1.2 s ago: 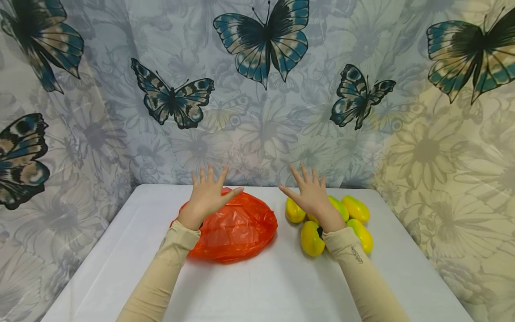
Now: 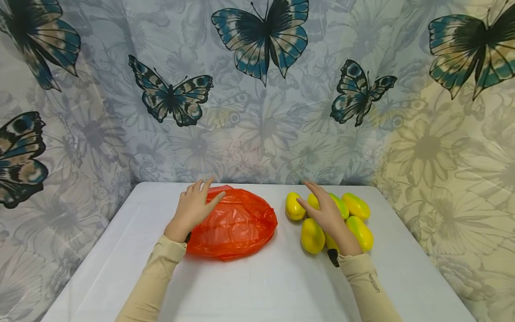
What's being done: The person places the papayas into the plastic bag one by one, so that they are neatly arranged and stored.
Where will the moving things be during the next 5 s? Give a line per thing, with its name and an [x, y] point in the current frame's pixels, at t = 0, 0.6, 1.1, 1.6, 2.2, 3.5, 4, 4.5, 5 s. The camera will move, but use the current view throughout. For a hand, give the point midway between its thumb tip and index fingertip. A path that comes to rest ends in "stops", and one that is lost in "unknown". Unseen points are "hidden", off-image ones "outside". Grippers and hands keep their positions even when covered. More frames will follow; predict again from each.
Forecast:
left hand: [225, 186] [214, 192] [205, 198] [200, 201] [195, 207] [186, 208] stops
right hand: [308, 190] [324, 197] [344, 203] [361, 209] [369, 218] unknown

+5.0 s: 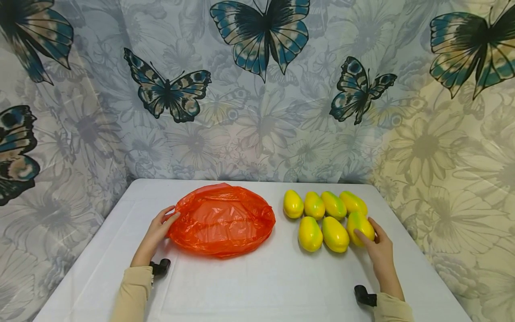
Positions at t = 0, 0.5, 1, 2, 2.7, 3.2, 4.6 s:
yellow papaya: [360, 229] [356, 220] [350, 214] [317, 204] [298, 203] [286, 201] [250, 204]
right hand: [372, 223] [368, 215] [362, 210] [329, 200] [308, 199] [295, 197] [257, 199]

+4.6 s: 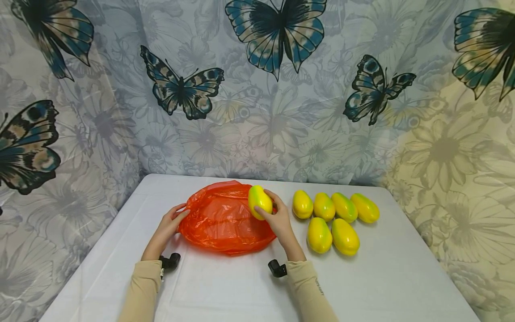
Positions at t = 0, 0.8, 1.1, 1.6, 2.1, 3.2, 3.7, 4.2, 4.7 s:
yellow papaya: [260, 203] [244, 204] [238, 206] [230, 208] [222, 210] [210, 213] [206, 216] [204, 220] [201, 221]
right hand: [267, 198] [250, 200] [244, 201] [236, 203] [227, 205] [215, 208] [211, 210] [209, 214] [208, 216]

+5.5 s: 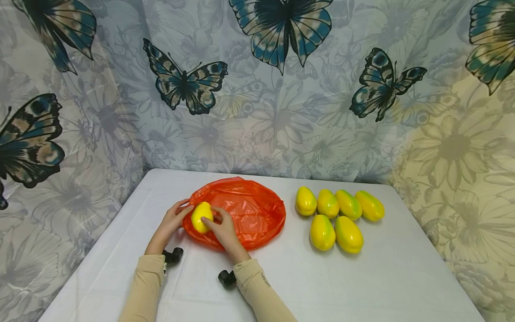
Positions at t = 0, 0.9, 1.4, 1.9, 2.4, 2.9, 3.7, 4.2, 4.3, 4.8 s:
right hand: [212, 213] [216, 210] [223, 205] [232, 202] [244, 200] [259, 198] [285, 198] [304, 196] [307, 196] [327, 197]

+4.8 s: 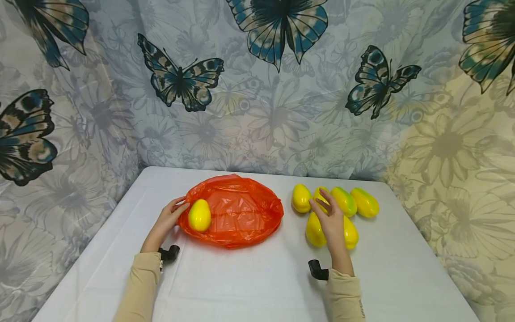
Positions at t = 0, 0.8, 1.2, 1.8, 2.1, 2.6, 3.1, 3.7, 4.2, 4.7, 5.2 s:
yellow papaya: [348, 233] [348, 233] [348, 233] [348, 233] [348, 233] [343, 231] [343, 230] [346, 224] [335, 213] [316, 206] [299, 204]
right hand: [323, 194] [352, 200] [361, 208] [360, 216] [357, 217] [353, 217] [352, 217] [356, 211] [345, 201] [323, 196] [305, 192]

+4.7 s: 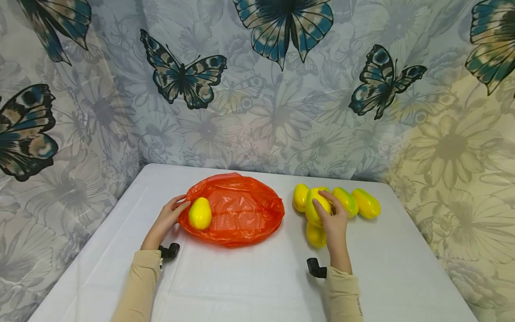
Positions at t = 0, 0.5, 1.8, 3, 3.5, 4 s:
yellow papaya: [319, 207] [301, 204] [265, 205] [238, 209] [229, 212] [225, 216]
right hand: [325, 196] [307, 192] [267, 195] [239, 199] [230, 202] [227, 205]

